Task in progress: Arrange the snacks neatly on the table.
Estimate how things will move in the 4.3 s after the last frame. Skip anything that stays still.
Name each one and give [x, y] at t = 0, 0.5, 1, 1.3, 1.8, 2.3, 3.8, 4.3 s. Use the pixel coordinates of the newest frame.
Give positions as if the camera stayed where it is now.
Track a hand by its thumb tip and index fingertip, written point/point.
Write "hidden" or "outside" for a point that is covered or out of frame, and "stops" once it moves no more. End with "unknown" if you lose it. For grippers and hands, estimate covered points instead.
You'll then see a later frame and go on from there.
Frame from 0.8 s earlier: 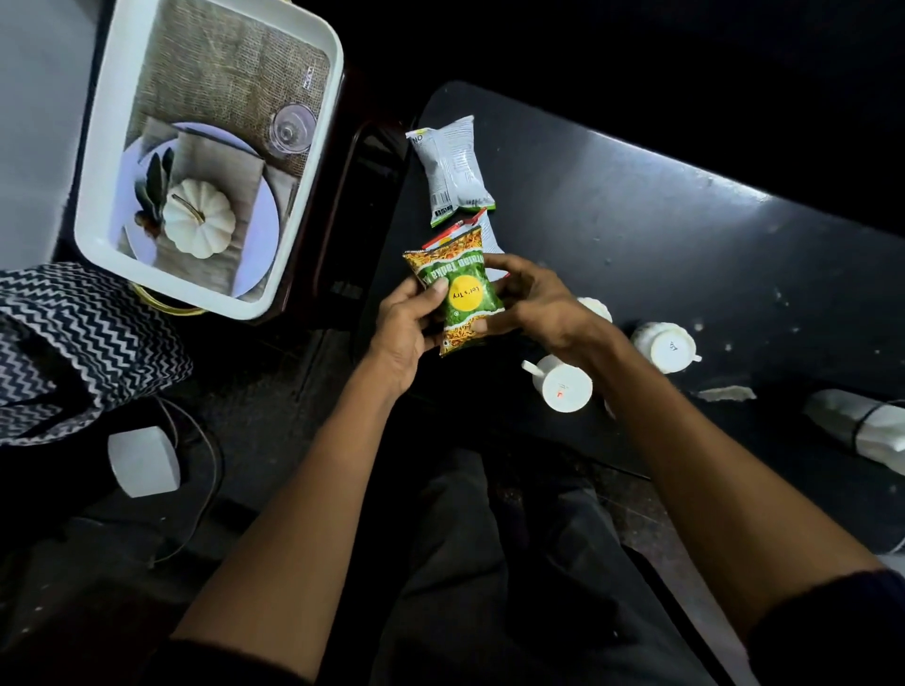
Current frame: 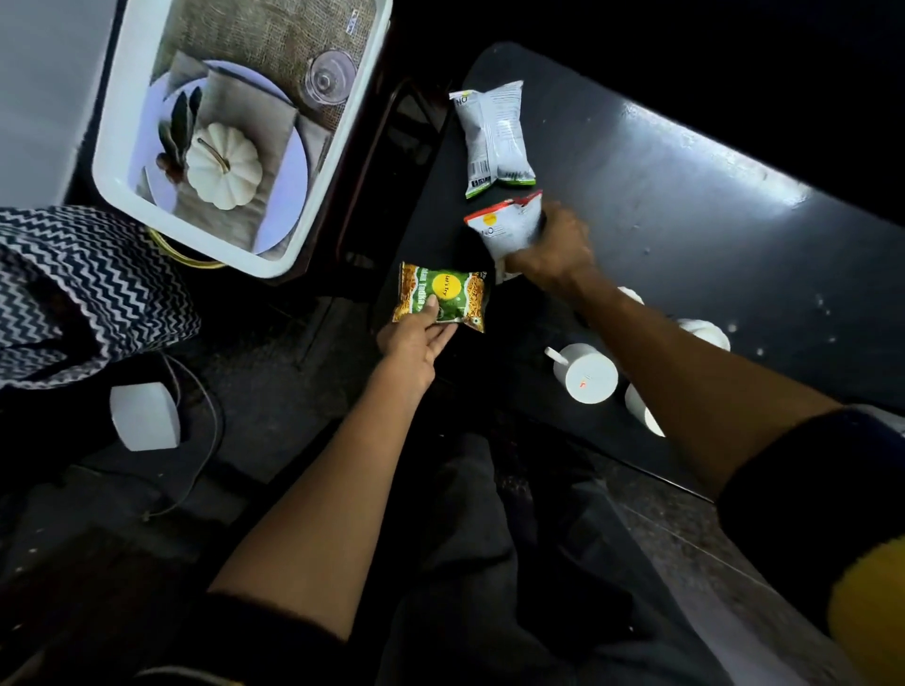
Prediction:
dark green snack packet: [441, 296] [464, 301] [445, 304] [433, 309] [446, 290] [512, 226] [618, 190] [619, 193]
red Aloo Bhujia snack packet: [508, 232] [532, 275] [516, 281] [511, 272] [517, 267] [621, 220] [754, 239] [770, 240]
left hand: [442, 302]/[442, 307] [440, 343]/[399, 318] [456, 329]/[417, 287] [459, 324]/[402, 293] [470, 306]/[411, 280] [535, 256]/[497, 237] [621, 209]/[589, 171] [532, 158]/[470, 149]
right hand: [498, 263]/[529, 216] [557, 295]/[562, 260] [520, 305]/[540, 252] [509, 317]/[535, 251] [514, 296]/[545, 267] [605, 256]/[630, 233] [701, 268]/[752, 238] [714, 263]/[775, 241]

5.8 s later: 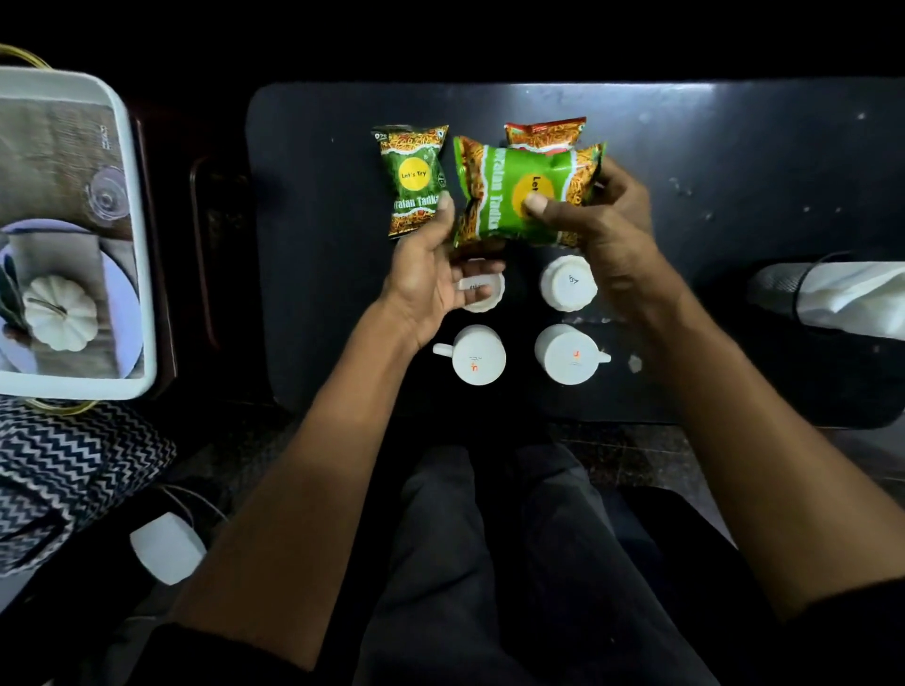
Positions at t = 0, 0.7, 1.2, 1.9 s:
light green snack packet with white back: [527, 192] [614, 187] [663, 173] [664, 170]
left hand: [454, 203]/[490, 227] [559, 255]/[544, 236] [442, 211]/[420, 174] [436, 210]/[402, 139]
right hand: [530, 214]/[546, 180] [617, 194]/[636, 186] [668, 167]/[697, 166] [650, 189]/[697, 155]

